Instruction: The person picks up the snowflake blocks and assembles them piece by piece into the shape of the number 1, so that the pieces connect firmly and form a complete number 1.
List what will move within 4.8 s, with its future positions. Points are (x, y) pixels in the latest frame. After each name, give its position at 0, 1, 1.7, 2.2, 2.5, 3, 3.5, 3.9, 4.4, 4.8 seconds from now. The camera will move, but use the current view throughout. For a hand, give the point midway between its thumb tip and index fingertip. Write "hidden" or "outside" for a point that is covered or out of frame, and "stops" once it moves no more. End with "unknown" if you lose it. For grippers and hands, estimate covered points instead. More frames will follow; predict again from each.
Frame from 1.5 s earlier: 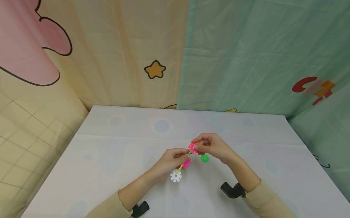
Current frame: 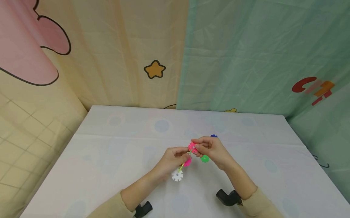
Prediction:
coral pink snowflake block: (193, 148) (191, 148) (189, 150) (187, 150) stops
left hand: (191, 155) (189, 153) (188, 152) (186, 151) stops
right hand: (193, 146) (191, 146) (188, 149) (195, 149) (203, 150) (205, 153) (204, 157) (204, 160) (202, 157) (200, 154)

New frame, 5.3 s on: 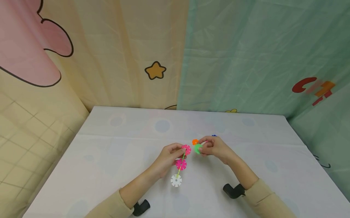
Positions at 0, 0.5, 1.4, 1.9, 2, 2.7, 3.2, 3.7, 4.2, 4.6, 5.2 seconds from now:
chain of snowflake blocks with white end: (180, 168) (180, 167) (179, 168) (178, 168) (178, 168) (175, 168) (175, 169) (177, 170) (180, 173) stops
coral pink snowflake block: (186, 150) (187, 150) (188, 152) (186, 151) (186, 151) (185, 153) (185, 154) (188, 155) (189, 157) (188, 159) (187, 158)
green snowflake block: (199, 148) (195, 143) (191, 143) (188, 142) (188, 142) (187, 143) (187, 145) (191, 147) (191, 148) (191, 148) (189, 148)
right hand: (198, 148) (194, 142) (190, 143) (188, 143) (188, 142) (187, 145) (188, 146) (192, 147) (191, 147) (188, 149) (192, 145)

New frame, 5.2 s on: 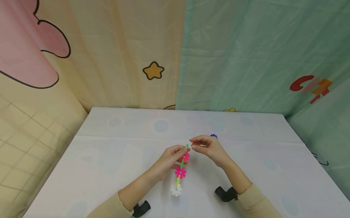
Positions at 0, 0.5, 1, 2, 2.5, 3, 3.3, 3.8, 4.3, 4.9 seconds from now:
blue snowflake block: (214, 136) (214, 136) (214, 136) (214, 136) (213, 137) (214, 137) (213, 137) (209, 136) (200, 138) (190, 140)
right hand: (190, 145) (203, 139) (214, 134) (216, 136) (214, 137) (215, 136) (214, 135) (208, 135) (199, 136) (189, 138)

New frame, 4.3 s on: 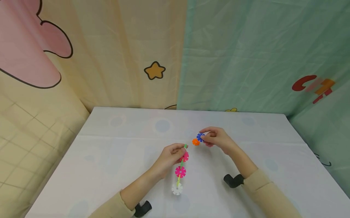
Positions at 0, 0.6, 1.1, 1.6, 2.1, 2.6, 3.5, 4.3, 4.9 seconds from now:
green snowflake block: (186, 147) (186, 148) (187, 148) (187, 150) (186, 147) (187, 148) (186, 150) (184, 152) (183, 154)
blue snowflake block: (201, 137) (191, 140) (188, 142) (188, 144) (188, 142) (188, 143) (187, 143) (186, 145) (186, 147)
right hand: (200, 136) (190, 138) (187, 141) (187, 142) (187, 141) (188, 141) (188, 141) (186, 144) (191, 144)

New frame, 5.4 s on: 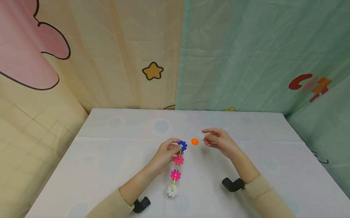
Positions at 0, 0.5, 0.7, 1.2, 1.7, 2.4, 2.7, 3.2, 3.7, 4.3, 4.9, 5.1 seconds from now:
magenta snowflake block: (207, 143) (207, 143) (207, 143) (208, 142) (209, 142) (208, 144) (205, 144) (199, 144) (194, 141) (191, 140) (187, 143) (187, 142)
right hand: (203, 135) (210, 135) (209, 139) (207, 142) (209, 143) (208, 142) (205, 143) (199, 143) (195, 140) (190, 139) (186, 143) (186, 142)

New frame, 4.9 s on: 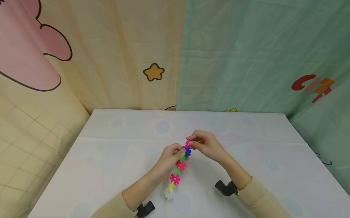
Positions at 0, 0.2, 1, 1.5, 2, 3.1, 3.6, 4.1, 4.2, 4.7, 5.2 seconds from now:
left hand: (185, 152) (184, 151) (185, 150) (185, 144) (189, 145) (185, 143) (183, 142) (183, 142) (183, 142) (183, 143) (185, 144)
right hand: (187, 144) (186, 143) (187, 143) (188, 143) (187, 144) (198, 138) (196, 140) (196, 144) (196, 144) (196, 140) (193, 135)

